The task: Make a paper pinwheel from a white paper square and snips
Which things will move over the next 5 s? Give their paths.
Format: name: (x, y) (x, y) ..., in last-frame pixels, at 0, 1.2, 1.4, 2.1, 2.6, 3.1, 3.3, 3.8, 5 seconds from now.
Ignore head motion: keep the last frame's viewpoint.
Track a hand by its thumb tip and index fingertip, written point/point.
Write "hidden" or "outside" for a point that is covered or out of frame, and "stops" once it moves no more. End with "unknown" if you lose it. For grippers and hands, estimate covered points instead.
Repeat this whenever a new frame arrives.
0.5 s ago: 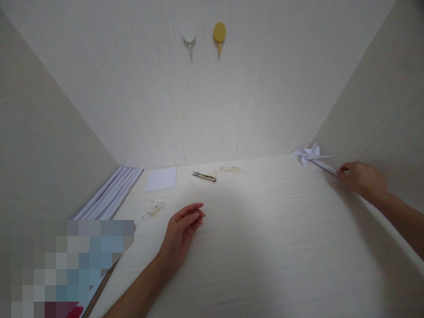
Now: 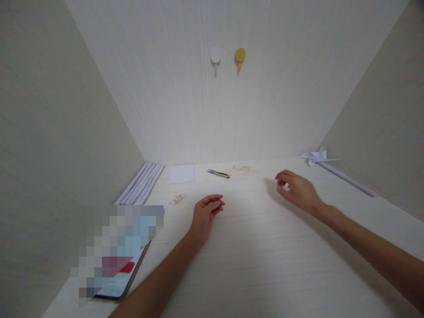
white paper square: (181, 174) (181, 174) (181, 174) (181, 174) (187, 169) (187, 170) (185, 170) (212, 176) (231, 217)
left hand: (221, 202)/(222, 197) (190, 180)/(189, 174) (189, 179)/(190, 175) (189, 178)/(189, 178) (189, 181)/(188, 180) (184, 178)/(188, 172) (181, 175)/(185, 174) (204, 167)/(202, 178) (210, 214)/(207, 205)
right hand: (278, 185)/(277, 187) (239, 202)/(243, 207) (239, 203)/(243, 208) (236, 206)/(241, 210) (233, 207)/(237, 211) (233, 208)/(236, 212) (233, 209)/(236, 213) (242, 207)/(245, 210) (251, 207)/(254, 206)

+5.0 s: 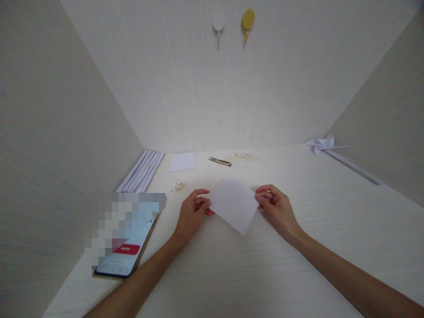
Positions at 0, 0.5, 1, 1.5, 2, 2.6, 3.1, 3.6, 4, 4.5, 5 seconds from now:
white paper square: (233, 205) (234, 202) (232, 194) (229, 193) (234, 193) (234, 194) (235, 189) (249, 198) (239, 211) (239, 216) (242, 221)
left hand: (212, 202)/(209, 193) (212, 211)/(217, 200) (214, 204)/(214, 204) (210, 198)/(210, 200) (217, 203)/(216, 204) (217, 202)/(213, 205) (217, 201)/(216, 205) (240, 221)/(235, 224) (233, 212)/(230, 202) (228, 210)/(232, 206) (230, 213)/(234, 217)
right hand: (254, 194)/(257, 194) (256, 194)/(258, 194) (255, 197)/(252, 197) (253, 204)/(250, 197) (255, 197)/(254, 198) (255, 198)/(257, 199) (254, 196)/(255, 189) (248, 202)/(244, 199) (241, 214)/(235, 206) (240, 216)/(233, 208) (240, 219)/(230, 206)

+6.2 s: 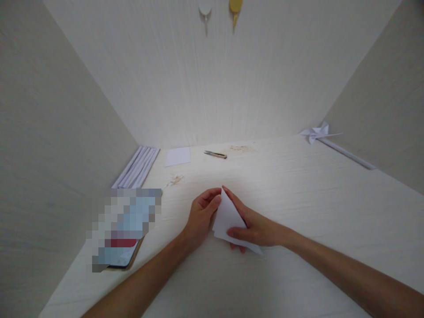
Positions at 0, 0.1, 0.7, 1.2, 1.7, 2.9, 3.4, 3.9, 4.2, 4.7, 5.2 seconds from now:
left hand: (222, 196)/(223, 192) (222, 196)/(224, 191) (221, 195)/(223, 192) (221, 194)/(223, 194) (221, 194)/(224, 194) (222, 195)/(224, 196) (218, 193)/(218, 196) (219, 194)/(222, 200) (219, 195)/(219, 201) (204, 184)/(214, 196) (215, 193)/(216, 199)
right hand: (225, 235)/(225, 190) (225, 236)/(225, 191) (227, 238)/(220, 192) (228, 236)/(219, 192) (228, 236)/(219, 192) (227, 238)/(218, 193) (228, 237)/(217, 193) (228, 237)/(217, 194) (229, 239)/(217, 195) (230, 238)/(216, 193) (228, 237)/(215, 198)

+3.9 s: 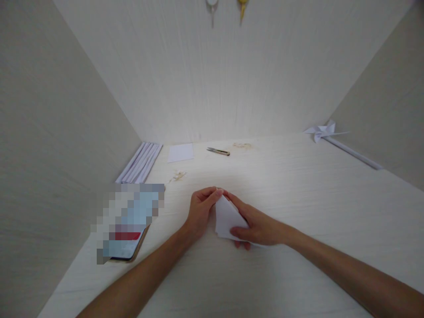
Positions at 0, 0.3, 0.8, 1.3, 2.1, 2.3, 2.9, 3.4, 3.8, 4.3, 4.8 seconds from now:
white paper square: (229, 219) (229, 219) (229, 219) (228, 218) (227, 181) (225, 180) (230, 181) stops
left hand: (223, 190)/(225, 196) (223, 191)/(223, 197) (208, 180)/(218, 192) (219, 189)/(220, 195) (207, 174)/(209, 176) (205, 170)/(209, 171) (210, 170)/(215, 171) stops
right hand: (231, 233)/(221, 190) (232, 234)/(220, 191) (233, 234)/(219, 189) (232, 233)/(218, 194) (241, 173)/(244, 176) (239, 173)/(239, 171) (239, 172)/(241, 167) (237, 174)/(239, 170) (244, 169)/(244, 166) (250, 165)/(249, 164) (250, 165)/(250, 165)

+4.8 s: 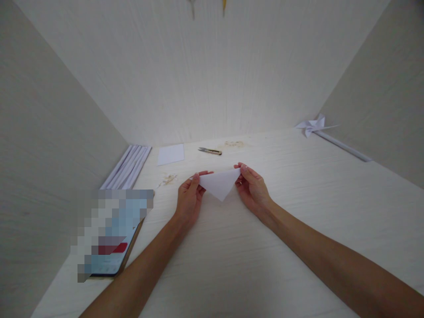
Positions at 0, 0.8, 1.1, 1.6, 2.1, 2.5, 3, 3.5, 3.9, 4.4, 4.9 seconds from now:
white paper square: (220, 183) (220, 183) (219, 183) (220, 184) (222, 183) (222, 183) (219, 186) (218, 186) (221, 183) (229, 195) (221, 208)
left hand: (199, 171)/(207, 173) (198, 172)/(206, 173) (197, 172)/(204, 173) (198, 172)/(207, 174) (202, 173)/(209, 175) (201, 172)/(209, 175) (197, 173)/(207, 176) (195, 173)/(203, 176) (203, 176)/(209, 179) (221, 192)/(223, 197) (222, 191)/(224, 197)
right hand: (240, 165)/(240, 165) (247, 161)/(238, 164) (239, 163)/(231, 165) (234, 166)/(229, 167) (237, 164)/(233, 165) (240, 162)/(232, 165) (237, 164)/(231, 170) (235, 165)/(229, 170) (239, 163)/(233, 169) (234, 167)/(230, 172) (220, 180)/(214, 184)

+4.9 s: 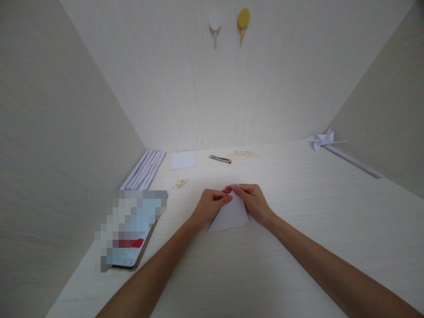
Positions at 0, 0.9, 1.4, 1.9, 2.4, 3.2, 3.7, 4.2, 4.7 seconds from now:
white paper square: (232, 213) (241, 200) (213, 194) (222, 226) (227, 219) (210, 198) (211, 196) (225, 211) (224, 212)
left hand: (234, 196)/(234, 203) (230, 197)/(231, 202) (200, 177)/(199, 183) (222, 189)/(222, 196) (221, 188)/(213, 200) (191, 179)/(190, 194) (195, 178)/(199, 182) (218, 184)/(218, 190) (218, 184)/(218, 192)
right hand: (232, 186)/(226, 190) (248, 176)/(248, 179) (235, 189)/(237, 194) (223, 205)/(232, 212) (225, 200)/(232, 207) (228, 194)/(234, 204) (229, 197)/(237, 205) (223, 205)/(236, 210) (225, 204)/(237, 210)

